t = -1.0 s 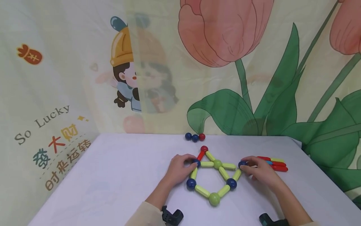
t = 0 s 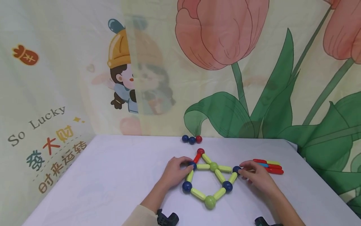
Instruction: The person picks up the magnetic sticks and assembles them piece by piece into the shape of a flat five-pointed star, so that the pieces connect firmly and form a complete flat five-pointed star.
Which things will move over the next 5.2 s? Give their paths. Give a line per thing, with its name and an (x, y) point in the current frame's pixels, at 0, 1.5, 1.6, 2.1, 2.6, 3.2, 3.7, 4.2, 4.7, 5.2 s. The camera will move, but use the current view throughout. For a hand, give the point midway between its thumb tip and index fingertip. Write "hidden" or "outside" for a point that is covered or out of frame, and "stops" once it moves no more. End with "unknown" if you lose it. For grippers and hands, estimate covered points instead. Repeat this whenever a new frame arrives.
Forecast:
magnetic stick-and-ball star frame: (208, 181) (209, 183) (210, 184) (210, 186) (215, 185) (219, 188) (215, 189) (215, 188) (207, 180) (205, 177)
dark blue magnetic ball: (236, 170) (233, 166) (231, 164) (227, 162) (221, 157) (215, 156) (210, 157) (211, 157) (205, 150) (200, 148)
left hand: (192, 165) (189, 164) (188, 165) (189, 160) (187, 162) (187, 166) (190, 168) (194, 172) (188, 165) (184, 162)
right hand: (238, 169) (230, 174) (230, 173) (226, 177) (230, 172) (229, 172) (227, 174) (228, 172) (251, 163) (265, 170)

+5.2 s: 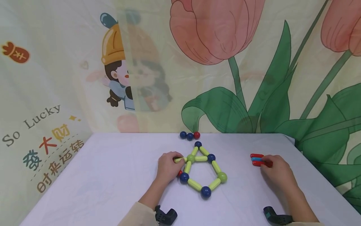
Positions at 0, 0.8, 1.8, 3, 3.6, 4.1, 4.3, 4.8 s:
red magnetic stick: (258, 164) (257, 160) (227, 163) stops
right hand: (262, 165) (255, 164) (224, 167) (234, 165) (249, 160) (265, 160) (267, 163) (273, 167)

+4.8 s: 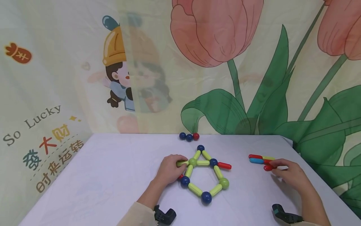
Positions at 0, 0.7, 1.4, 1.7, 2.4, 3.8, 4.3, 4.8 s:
red magnetic stick: (270, 168) (269, 168) (266, 164) (262, 160) (250, 165) (231, 176) stops
right hand: (271, 168) (272, 169) (269, 165) (265, 161) (252, 163) (232, 171) (232, 170) (231, 160)

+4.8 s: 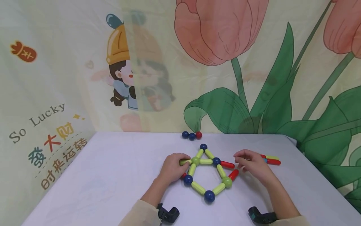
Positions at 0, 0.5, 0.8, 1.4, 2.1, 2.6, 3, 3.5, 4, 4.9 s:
red magnetic ball: (199, 135) (199, 135) (199, 135) (199, 135) (199, 134) (200, 135) (200, 136) (201, 135) (207, 129) (215, 140)
right hand: (234, 159) (220, 140) (211, 134) (203, 134) (199, 134) (201, 136) (201, 136) (203, 135) (209, 128) (214, 138)

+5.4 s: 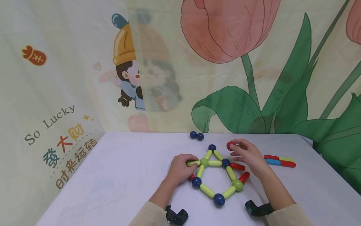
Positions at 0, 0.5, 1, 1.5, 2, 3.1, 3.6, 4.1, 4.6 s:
dark blue magnetic ball: (212, 148) (212, 148) (212, 148) (212, 148) (212, 148) (212, 148) (210, 148) (205, 146) (200, 148)
red magnetic stick: (237, 166) (237, 166) (237, 166) (237, 166) (237, 166) (237, 166) (237, 166) (232, 161) (228, 157)
red magnetic stick: (244, 178) (244, 178) (244, 178) (244, 178) (244, 178) (244, 178) (243, 175) (240, 168) (238, 164)
red magnetic ball: (231, 146) (238, 148) (246, 155) (252, 165) (251, 170) (249, 169) (248, 167) (243, 160) (238, 156)
right hand: (230, 145) (237, 148) (246, 154) (251, 164) (250, 170) (249, 169) (250, 167) (245, 171) (238, 174)

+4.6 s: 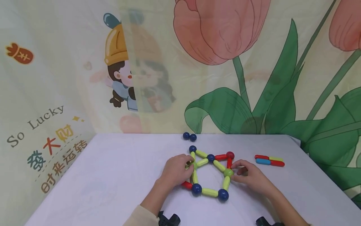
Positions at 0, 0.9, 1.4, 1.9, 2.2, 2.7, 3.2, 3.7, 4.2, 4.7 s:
red magnetic stick: (221, 157) (207, 153) (203, 153) stops
red magnetic stick: (230, 164) (217, 154) (213, 154) stops
red magnetic ball: (230, 156) (211, 147) (207, 147) stops
light blue magnetic stick: (263, 161) (263, 161) (263, 161) (263, 161) (262, 162) (260, 165) (259, 161) (239, 163) (233, 165) (231, 165)
right hand: (230, 174) (228, 171) (230, 168) (262, 159) (264, 164) (260, 166) (257, 162) (237, 165) (230, 167) (229, 166)

